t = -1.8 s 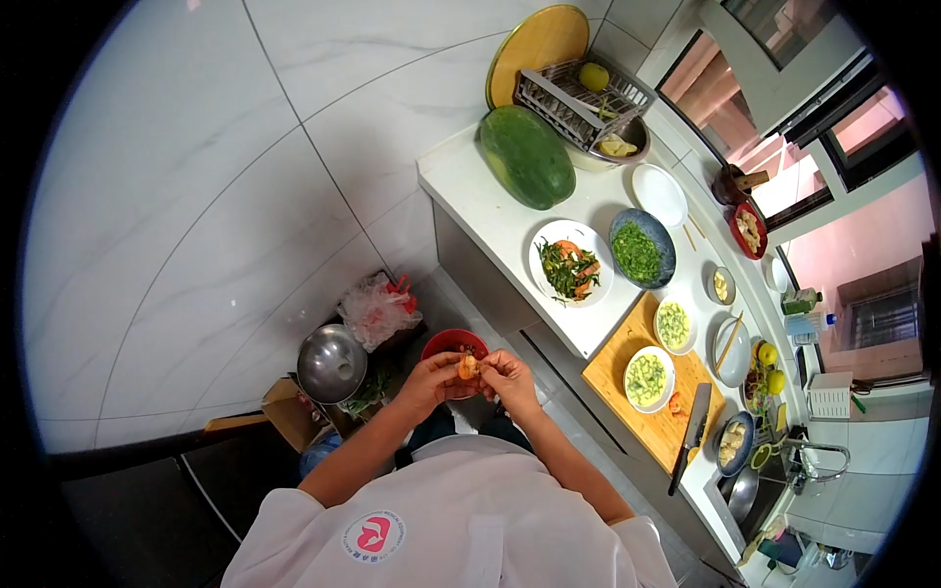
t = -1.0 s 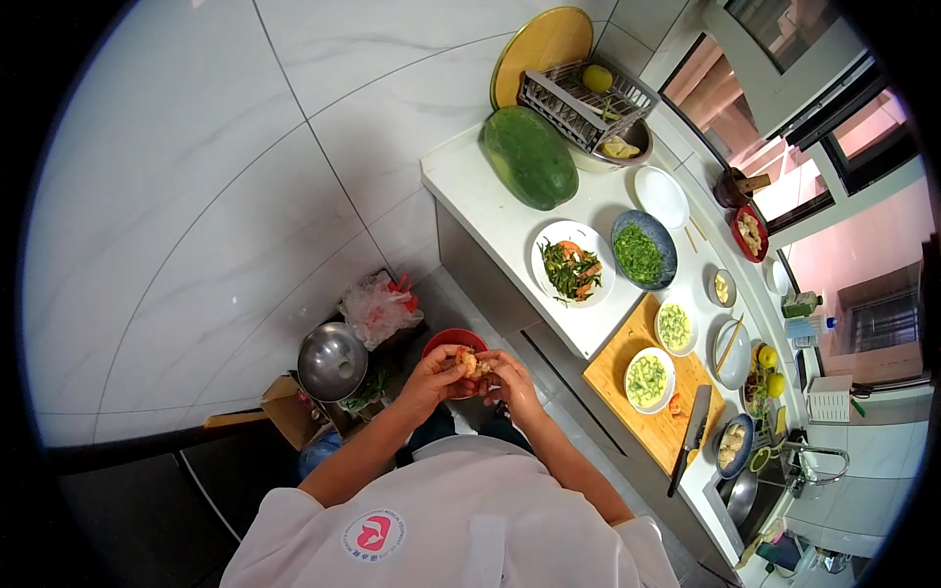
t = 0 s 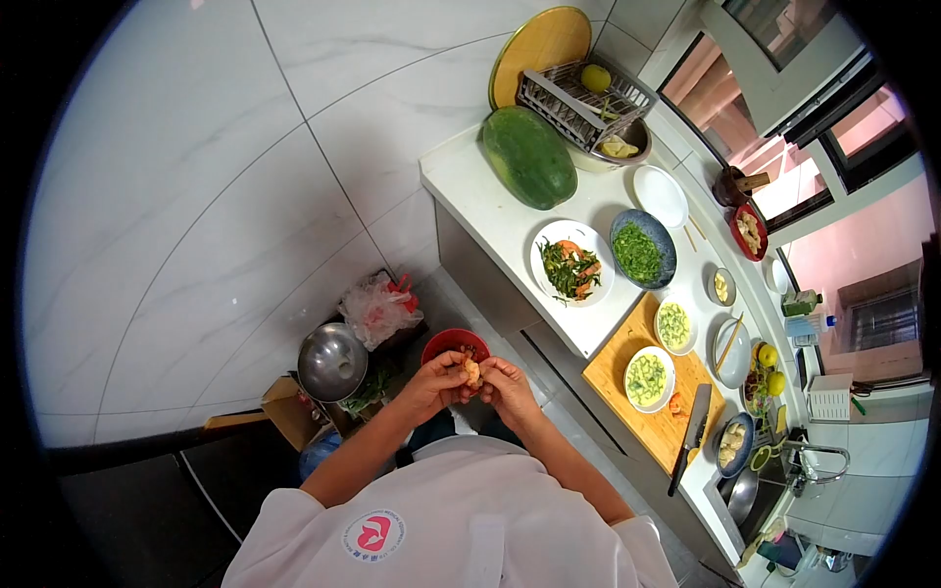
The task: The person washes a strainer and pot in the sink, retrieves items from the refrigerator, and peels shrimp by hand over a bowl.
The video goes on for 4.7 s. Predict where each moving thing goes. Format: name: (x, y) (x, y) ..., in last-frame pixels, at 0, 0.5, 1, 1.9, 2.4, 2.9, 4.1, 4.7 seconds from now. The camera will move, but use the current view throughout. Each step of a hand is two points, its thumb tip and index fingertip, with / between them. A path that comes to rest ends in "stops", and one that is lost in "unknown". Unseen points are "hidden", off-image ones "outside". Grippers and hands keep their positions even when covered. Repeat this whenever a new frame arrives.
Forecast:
right hand: (483, 366)/(480, 368) (478, 375)/(486, 374) (479, 372)/(479, 376) (480, 379)/(472, 383) (477, 379)/(467, 379) (476, 381)/(474, 387) stops

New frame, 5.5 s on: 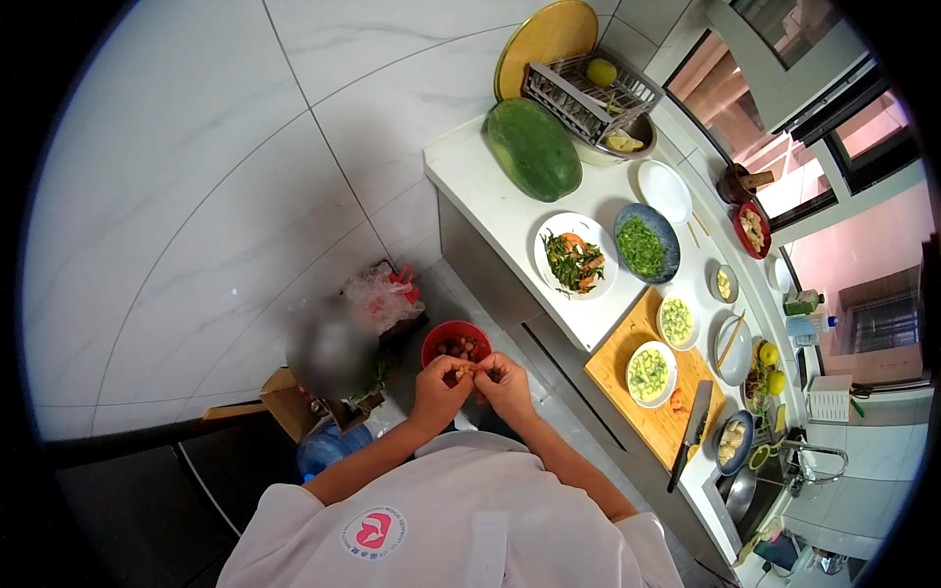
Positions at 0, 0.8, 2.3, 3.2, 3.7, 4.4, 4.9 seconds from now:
small orange shrimp: (469, 369) (468, 374) (479, 377) (498, 368) (484, 378) stops
right hand: (476, 372)/(479, 371) (480, 374)/(476, 365) (493, 363)/(490, 365) (507, 360)/(500, 360) (493, 375)/(494, 370) (493, 371)/(494, 371) (491, 372)/(489, 365)

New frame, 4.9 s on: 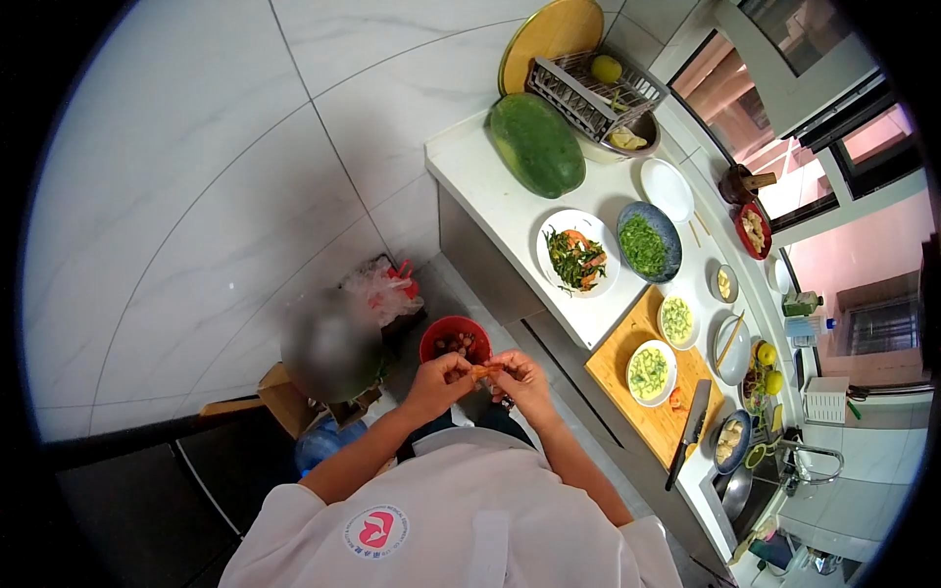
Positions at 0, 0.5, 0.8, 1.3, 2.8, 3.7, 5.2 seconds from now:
left hand: (475, 377)/(473, 375) (476, 381)/(470, 376) (474, 380)/(470, 380) (476, 376)/(469, 371) (472, 372)/(473, 372) (457, 375)/(459, 377) (430, 383)/(429, 388)
right hand: (494, 371)/(491, 364) (485, 377)/(488, 369) (490, 375)/(495, 368) (484, 376)/(488, 368) (487, 371)/(487, 369) (481, 380)/(478, 373) (472, 361)/(468, 352)

